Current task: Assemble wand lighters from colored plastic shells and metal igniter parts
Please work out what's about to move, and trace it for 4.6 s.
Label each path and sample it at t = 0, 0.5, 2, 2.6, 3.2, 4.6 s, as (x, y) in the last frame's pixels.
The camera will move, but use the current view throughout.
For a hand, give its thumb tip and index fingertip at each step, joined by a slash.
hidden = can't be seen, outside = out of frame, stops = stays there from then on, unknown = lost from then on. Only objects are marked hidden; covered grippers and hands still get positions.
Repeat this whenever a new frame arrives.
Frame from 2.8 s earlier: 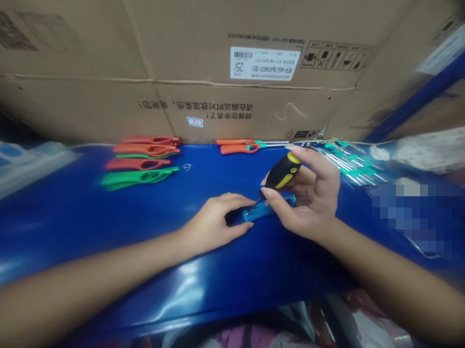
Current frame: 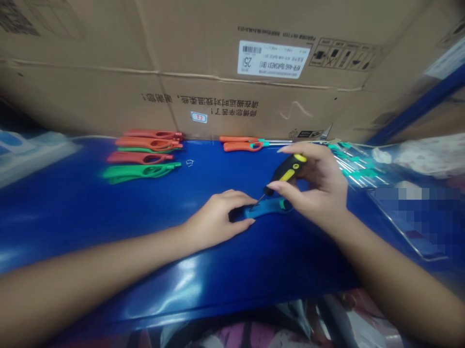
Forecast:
black and yellow screwdriver: (284, 174) (279, 179) (275, 175) (278, 180) (279, 186) (278, 185)
right hand: (271, 185)/(279, 151) (280, 188)/(278, 144) (277, 183)/(275, 144) (283, 183)/(272, 154) (278, 191)/(273, 166) (277, 192)/(271, 157)

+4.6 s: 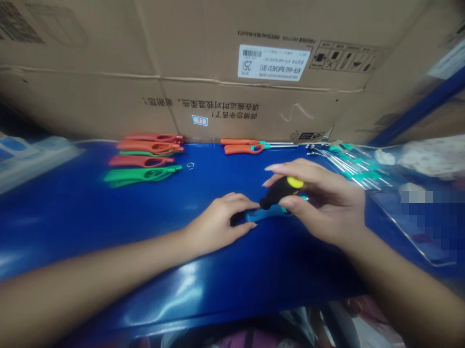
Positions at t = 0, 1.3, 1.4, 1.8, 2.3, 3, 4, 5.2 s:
black and yellow screwdriver: (280, 190) (280, 186) (277, 182) (276, 184) (275, 189) (276, 184) (276, 191) (269, 182)
right hand: (279, 197)/(273, 162) (279, 189)/(276, 163) (289, 181)/(273, 157) (289, 186)/(277, 156) (288, 189)/(273, 163) (288, 188)/(273, 159) (276, 193)/(266, 167) (278, 191)/(264, 157)

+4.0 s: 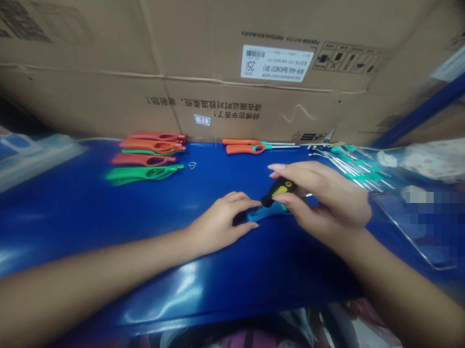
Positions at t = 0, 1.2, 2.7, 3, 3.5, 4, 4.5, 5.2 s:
black and yellow screwdriver: (279, 190) (272, 182) (330, 154) (330, 159) (330, 167) (330, 174) stops
blue wand lighter: (272, 210) (272, 210) (273, 209) (269, 205) (255, 158) (254, 145) stops
left hand: (258, 225)/(264, 208) (259, 225)/(264, 208) (250, 217)/(255, 200) (246, 210)/(250, 198) (236, 166)/(236, 159) (237, 147)/(239, 140) (242, 148)/(247, 136) (215, 171)/(219, 166)
right hand: (278, 193)/(269, 167) (280, 191)/(267, 157) (327, 154)/(323, 150) (334, 184)/(319, 175) (325, 177)/(315, 167) (287, 173)/(278, 164) stops

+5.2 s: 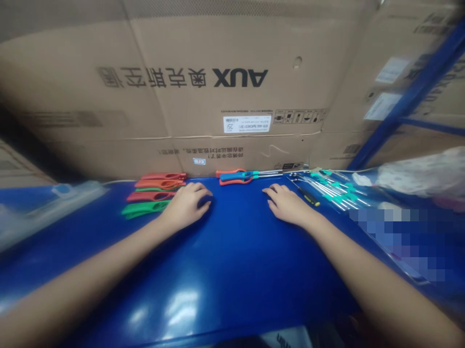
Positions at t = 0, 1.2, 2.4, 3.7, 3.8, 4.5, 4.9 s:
green plastic shell half: (147, 207) (186, 222) (224, 224) (239, 198) (235, 216) (237, 231) (237, 229)
green plastic shell half: (147, 212) (188, 228) (223, 230) (236, 216) stops
left hand: (209, 201)/(212, 197) (203, 233)/(210, 221) (214, 234)/(216, 208) (222, 224)/(227, 208) (222, 224)/(227, 208) (232, 239)/(236, 221) (227, 229)/(234, 225)
right hand: (269, 201)/(263, 190) (242, 223)/(233, 221) (241, 242)/(249, 231) (255, 199)/(257, 202) (251, 211)/(255, 211) (256, 226)/(253, 221) (252, 223)/(251, 222)

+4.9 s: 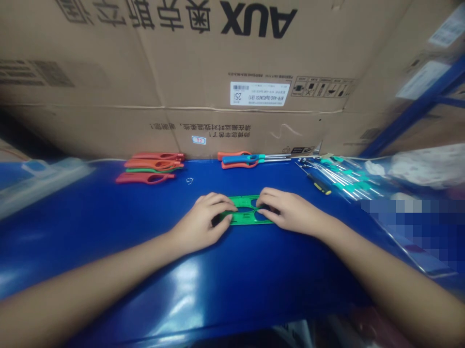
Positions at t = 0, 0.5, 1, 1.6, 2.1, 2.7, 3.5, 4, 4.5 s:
metal igniter wand with wires: hidden hidden hidden hidden hidden (332, 169) (303, 159) (265, 192) (262, 199)
left hand: (232, 217)/(239, 213) (225, 219)/(239, 211) (223, 221)/(239, 212) (229, 222)/(241, 212) (239, 233)/(247, 219) (238, 230)/(245, 218) (232, 228)/(239, 217) (229, 210)/(227, 201) (230, 215)/(233, 208)
right hand: (259, 211)/(257, 210) (258, 214)/(256, 214) (257, 214)/(256, 214) (257, 215)/(255, 214) (326, 173)/(327, 174) (326, 176)/(330, 176) (297, 161)/(302, 167) (268, 193)/(269, 200) (265, 200)/(266, 206)

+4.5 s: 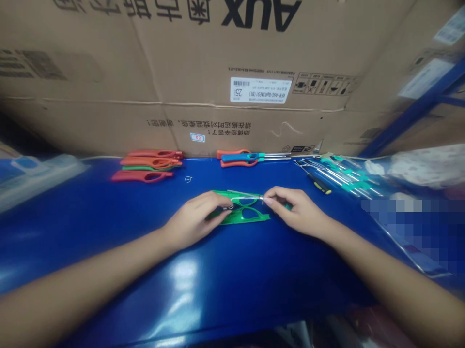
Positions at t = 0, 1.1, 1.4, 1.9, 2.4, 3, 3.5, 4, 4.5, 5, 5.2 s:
metal igniter wand with wires: (262, 198) (266, 215) (267, 215) (269, 219) (270, 218) (267, 218) (265, 218) (267, 217) (276, 222) stops
left hand: (230, 215)/(233, 208) (231, 215)/(238, 209) (231, 218)/(239, 212) (232, 218)/(240, 212) (233, 218)/(238, 213) (234, 218)/(238, 213) (234, 218)/(237, 215) (233, 222)/(240, 219) (236, 230)/(245, 219) stops
right hand: (265, 200)/(266, 206) (271, 218)/(268, 218) (272, 216)/(270, 218) (274, 219)/(274, 222) (273, 219)/(277, 223) (264, 217)/(271, 219) (262, 218)/(268, 221) (263, 217)/(256, 210) (250, 221)/(247, 222) stops

